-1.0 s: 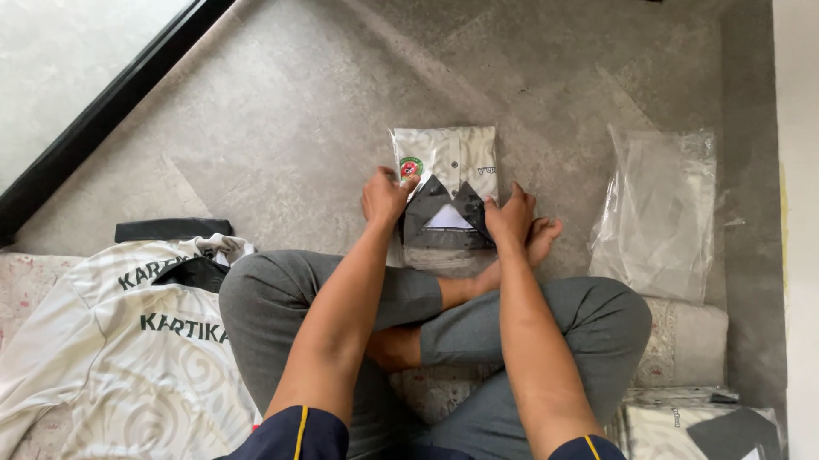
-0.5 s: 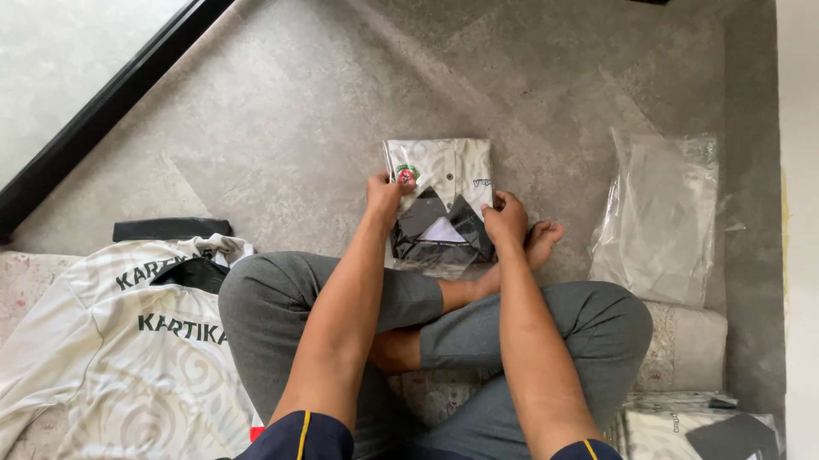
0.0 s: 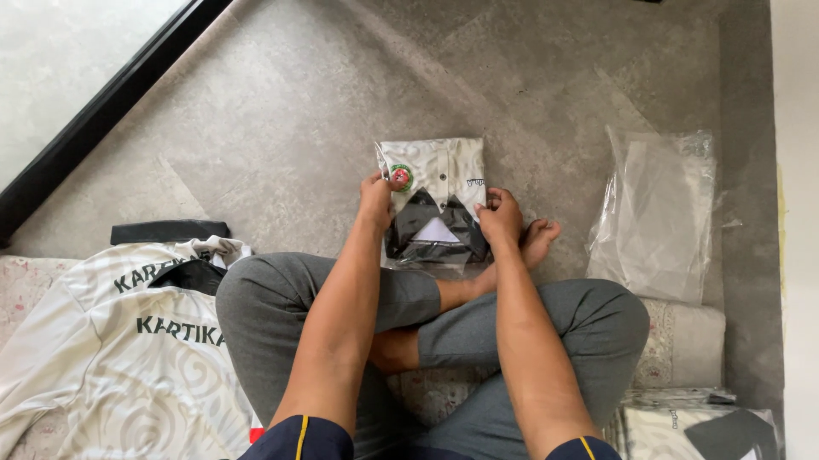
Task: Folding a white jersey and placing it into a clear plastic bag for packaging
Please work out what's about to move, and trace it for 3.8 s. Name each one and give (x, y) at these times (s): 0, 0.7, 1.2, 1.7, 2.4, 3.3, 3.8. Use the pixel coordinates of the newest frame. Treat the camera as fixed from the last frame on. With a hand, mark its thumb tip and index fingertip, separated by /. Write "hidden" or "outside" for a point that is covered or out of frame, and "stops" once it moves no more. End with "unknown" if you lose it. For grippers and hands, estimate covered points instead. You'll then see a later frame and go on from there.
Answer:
folded white jersey in clear plastic bag: (434, 201) (436, 205) (438, 204) (437, 198) (433, 202) (442, 174) (449, 158)
left hand: (400, 182)/(389, 172) (406, 179)/(397, 177) (405, 184)/(388, 168) (401, 193)/(380, 182) (396, 180)/(382, 178) (386, 208)/(368, 188) (381, 205)/(377, 200)
right hand: (477, 207)/(488, 193) (476, 205)/(490, 195) (482, 202)/(496, 191) (482, 202)/(498, 186) (482, 201)/(489, 193) (498, 207)/(522, 176) (486, 226)/(505, 186)

